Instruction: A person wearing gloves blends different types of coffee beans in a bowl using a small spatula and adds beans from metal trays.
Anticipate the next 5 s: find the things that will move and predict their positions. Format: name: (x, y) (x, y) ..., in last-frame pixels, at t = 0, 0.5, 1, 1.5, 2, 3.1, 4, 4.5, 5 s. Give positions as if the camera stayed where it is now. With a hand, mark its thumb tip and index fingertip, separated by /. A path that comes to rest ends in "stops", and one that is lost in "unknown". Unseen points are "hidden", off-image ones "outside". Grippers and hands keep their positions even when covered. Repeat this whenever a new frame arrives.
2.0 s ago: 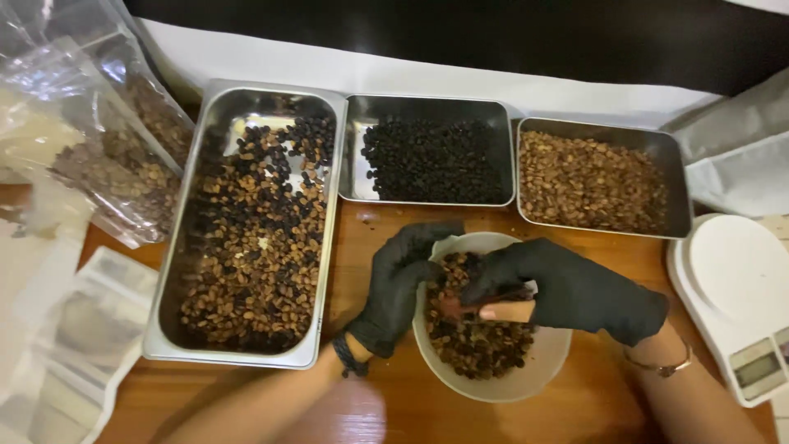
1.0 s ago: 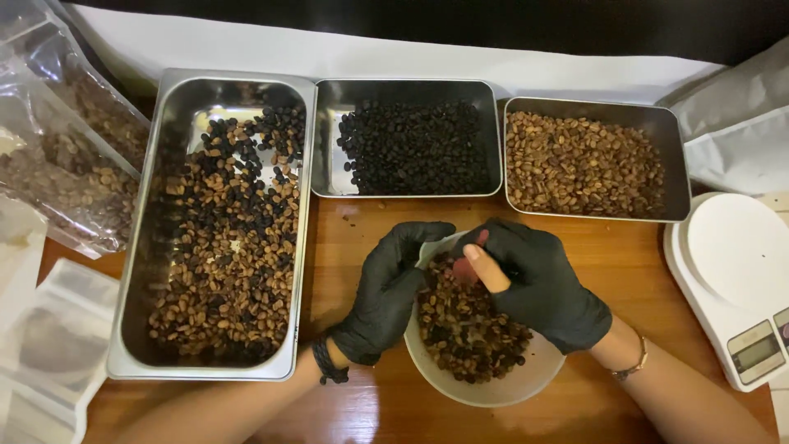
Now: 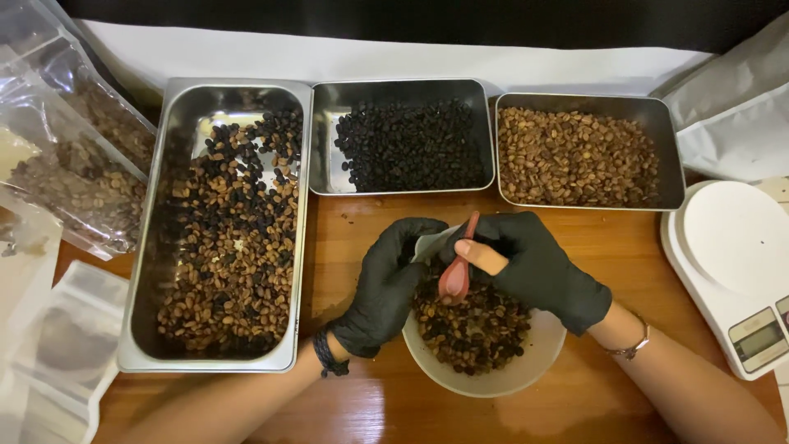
small red plastic spoon: (459, 266) (595, 126) (457, 263) (472, 270) (466, 265) (465, 245) (464, 248) (460, 256) (458, 275)
left hand: (422, 257)/(435, 225) (422, 273)/(433, 230) (423, 255)/(433, 221) (426, 255)/(435, 221) stops
right hand: (459, 247)/(454, 247) (607, 109)/(614, 145) (455, 245)/(472, 265) (477, 249)/(472, 260) (468, 248)/(465, 256) (466, 237)/(468, 229) (466, 237)/(467, 237) (462, 239)/(462, 242) (453, 265)/(456, 273)

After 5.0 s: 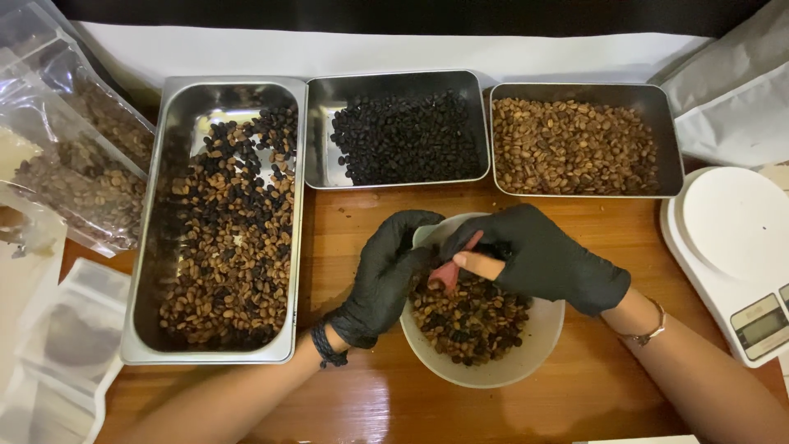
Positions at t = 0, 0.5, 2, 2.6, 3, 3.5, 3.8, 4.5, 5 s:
small red plastic spoon: (452, 265) (453, 245) (467, 271) (548, 149) (459, 261) (462, 287) (498, 243) (455, 285) (451, 278)
right hand: (448, 255)/(451, 263) (454, 224)/(453, 236) (463, 253)/(464, 255) (562, 129)/(571, 163) (450, 243)/(475, 265) (468, 261)/(477, 283) (498, 213)/(484, 235) (452, 274)/(450, 280) (439, 258)/(460, 274)

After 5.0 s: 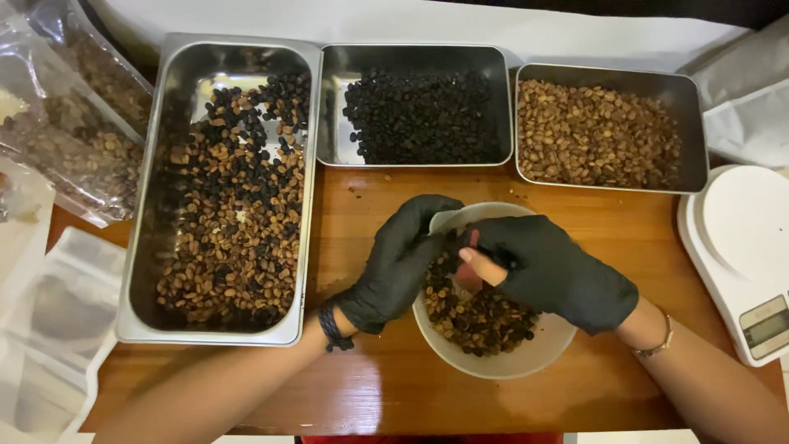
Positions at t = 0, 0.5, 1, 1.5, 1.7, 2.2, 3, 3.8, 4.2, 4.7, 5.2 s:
small red plastic spoon: (469, 266) (468, 269) (466, 270) (461, 269) (457, 275) (463, 264) (460, 296) (457, 299) (461, 307) (482, 326) (502, 276)
right hand: (458, 244)/(477, 262) (468, 246)/(485, 266) (468, 247)/(482, 268) (457, 249)/(485, 271) (458, 259)/(480, 281) (468, 246)/(471, 265) (456, 284)/(488, 298) (466, 288)/(452, 290) (465, 293)/(473, 306) (471, 311)/(498, 324) (493, 251)/(495, 268)

